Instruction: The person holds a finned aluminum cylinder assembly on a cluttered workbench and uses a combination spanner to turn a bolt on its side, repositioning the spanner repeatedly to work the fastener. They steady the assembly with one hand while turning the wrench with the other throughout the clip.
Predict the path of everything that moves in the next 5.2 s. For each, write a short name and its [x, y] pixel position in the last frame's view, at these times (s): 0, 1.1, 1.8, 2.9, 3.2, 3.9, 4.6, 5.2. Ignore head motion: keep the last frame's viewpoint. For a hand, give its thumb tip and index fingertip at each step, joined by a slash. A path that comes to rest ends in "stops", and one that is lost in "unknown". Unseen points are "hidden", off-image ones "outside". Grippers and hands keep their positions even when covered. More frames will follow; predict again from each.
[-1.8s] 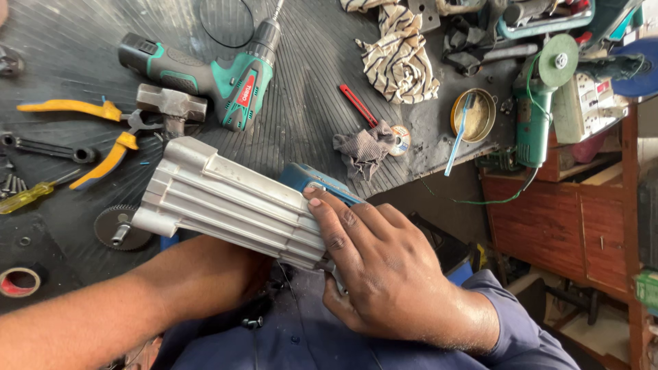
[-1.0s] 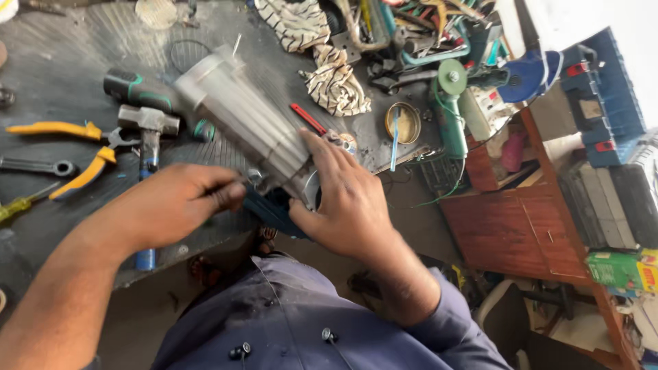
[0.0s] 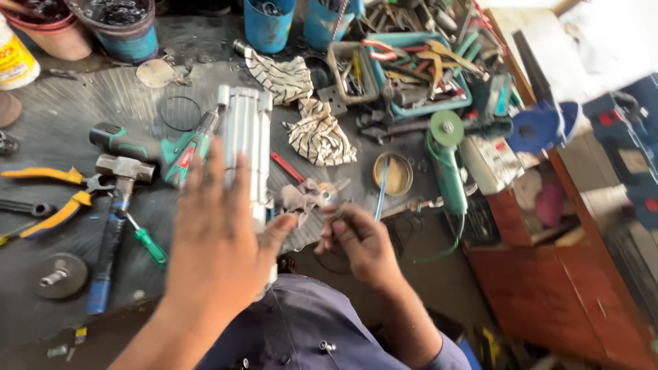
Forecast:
finned aluminum cylinder assembly: [244, 175] [261, 175] [262, 172] [259, 165] [260, 164] [259, 161] stops
silver combination spanner: [334, 208] [298, 201] [294, 233] [291, 207] [292, 211] [283, 257] [297, 213] [290, 205]
left hand: [291, 217]/[236, 153] [268, 229]/[242, 172] [268, 247]/[250, 177] [269, 245]/[247, 173] [269, 245]/[247, 174] [268, 239]/[245, 170] stops
right hand: [337, 225]/[325, 216] [295, 202]/[298, 198] [300, 232]/[288, 242] [286, 212]/[296, 214] [285, 213]/[299, 223] [280, 233]/[268, 247] [291, 215]/[294, 215] [287, 215]/[286, 214]

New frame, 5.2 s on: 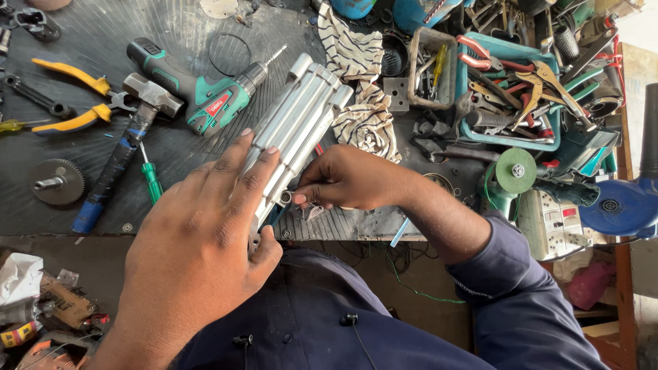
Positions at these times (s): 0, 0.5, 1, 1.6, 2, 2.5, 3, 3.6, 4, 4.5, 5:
finned aluminum cylinder assembly: [286, 139] [286, 133] [282, 130] [284, 135] [284, 134] [279, 126] stops
silver combination spanner: [306, 194] [300, 189] [285, 234] [305, 219] [306, 191] [280, 227] [306, 193] [280, 228] [308, 201] [299, 188] [270, 214]
left hand: [263, 230]/[265, 147] [264, 224]/[267, 139] [271, 219]/[263, 139] [268, 227]/[262, 144] [264, 224]/[265, 143] [271, 219]/[259, 136] [264, 221]/[263, 139] [268, 218]/[264, 136] [263, 220]/[264, 140] [265, 222]/[265, 139] [265, 216]/[260, 141]
right hand: [299, 204]/[299, 202] [295, 193]/[306, 198] [286, 204]/[268, 226] [302, 212]/[290, 228] [302, 196]/[309, 197] [281, 198]/[269, 220] [296, 192]/[300, 206] [282, 196]/[271, 218] [302, 192]/[297, 208] [288, 190]/[308, 206] [274, 195]/[273, 214]

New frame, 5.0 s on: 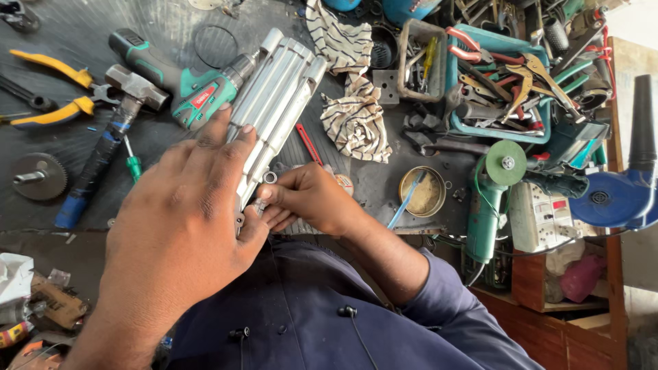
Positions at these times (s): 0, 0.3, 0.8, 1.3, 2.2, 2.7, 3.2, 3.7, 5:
silver combination spanner: [259, 208] [269, 206] [288, 180] [291, 178] [274, 224] [298, 202] [293, 187] [294, 181] [296, 187]
left hand: [250, 208]/[243, 131] [251, 210]/[245, 128] [251, 212]/[244, 131] [251, 223]/[248, 128] [253, 234]/[257, 137] [250, 232]/[257, 134] [251, 230]/[257, 134] [245, 229]/[255, 133] [250, 232]/[256, 134]
right hand: [263, 188]/[262, 208] [267, 206]/[267, 214] [277, 181]/[297, 197] [277, 180]/[300, 199] [283, 208]/[265, 218] [297, 194]/[293, 214] [288, 191]/[292, 200] [291, 180]/[315, 192] [298, 189]/[301, 208]

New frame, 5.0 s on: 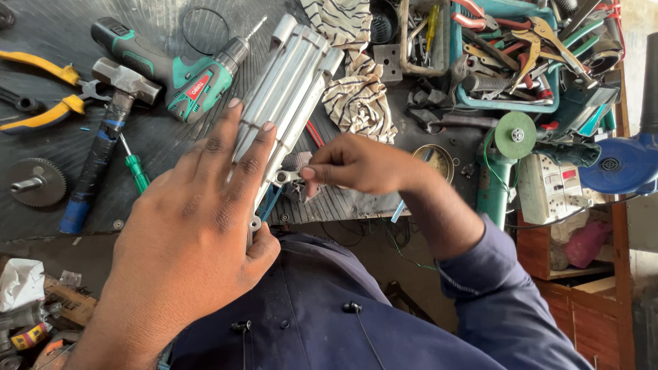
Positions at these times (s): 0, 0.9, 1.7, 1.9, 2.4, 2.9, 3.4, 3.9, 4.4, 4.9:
silver combination spanner: [303, 176] [293, 208] [299, 174] [299, 178] [278, 223] [302, 176] [298, 169] [298, 176] [279, 226] [296, 169]
left hand: [262, 226]/[261, 124] [262, 223]/[262, 121] [260, 222]/[260, 121] [260, 223]/[261, 123] [269, 216]/[258, 119] [259, 219]/[257, 120] [256, 221]/[256, 122] [256, 224]/[258, 125] [261, 213]/[249, 116] [257, 215]/[256, 118]
right hand: [305, 177]/[309, 196] [290, 206]/[275, 222] [299, 177]/[298, 192] [300, 181]/[299, 197] [279, 207]/[265, 220] [299, 179]/[298, 195] [296, 173]/[302, 190] [293, 180]/[304, 201] [279, 202]/[264, 219] [287, 174]/[286, 188]

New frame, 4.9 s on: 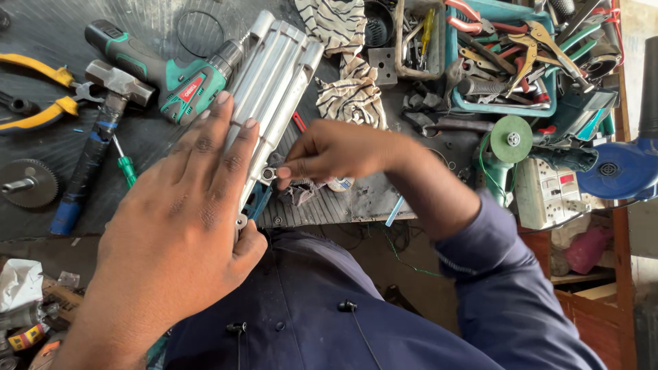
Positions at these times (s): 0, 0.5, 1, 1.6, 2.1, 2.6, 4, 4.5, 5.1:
silver combination spanner: [288, 172] [275, 216] [291, 178] [281, 209] [290, 179] [288, 172] [286, 206] [297, 194] [289, 166]
left hand: [246, 218]/[243, 121] [257, 213]/[238, 117] [253, 218]/[243, 121] [261, 209]/[242, 115] [248, 218]/[239, 119] [249, 218]/[241, 119] [265, 205]/[242, 118] [256, 221]/[239, 120] [250, 222]/[240, 121]
right hand: [277, 177]/[278, 191] [266, 191]/[262, 211] [284, 175]/[283, 194] [267, 181]/[268, 204] [280, 179]/[280, 195] [273, 176]/[289, 199] [267, 169]/[265, 205] [293, 183]/[278, 205] [284, 169]/[295, 183]

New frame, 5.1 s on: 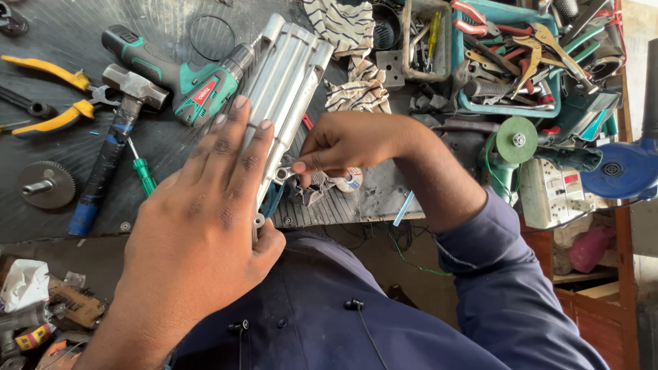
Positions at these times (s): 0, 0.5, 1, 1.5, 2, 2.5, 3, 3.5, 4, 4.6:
silver combination spanner: [300, 168] [305, 172] [298, 213] [300, 163] [296, 206] [301, 169] [297, 179] [300, 197] [301, 167] [289, 189]
left hand: [266, 222]/[258, 124] [270, 220]/[261, 122] [278, 207]/[260, 114] [271, 217]/[260, 121] [278, 210]/[253, 115] [267, 220]/[261, 123] [261, 215]/[256, 121] [266, 214]/[265, 119] [267, 219]/[267, 125] [265, 209]/[264, 114]
right hand: [296, 171]/[305, 183] [302, 175]/[312, 190] [299, 192]/[284, 211] [294, 165]/[307, 177] [286, 180]/[281, 206] [294, 171]/[311, 190] [283, 175]/[300, 201] [299, 197]/[301, 222] [295, 170]/[320, 182] [290, 183]/[283, 214]

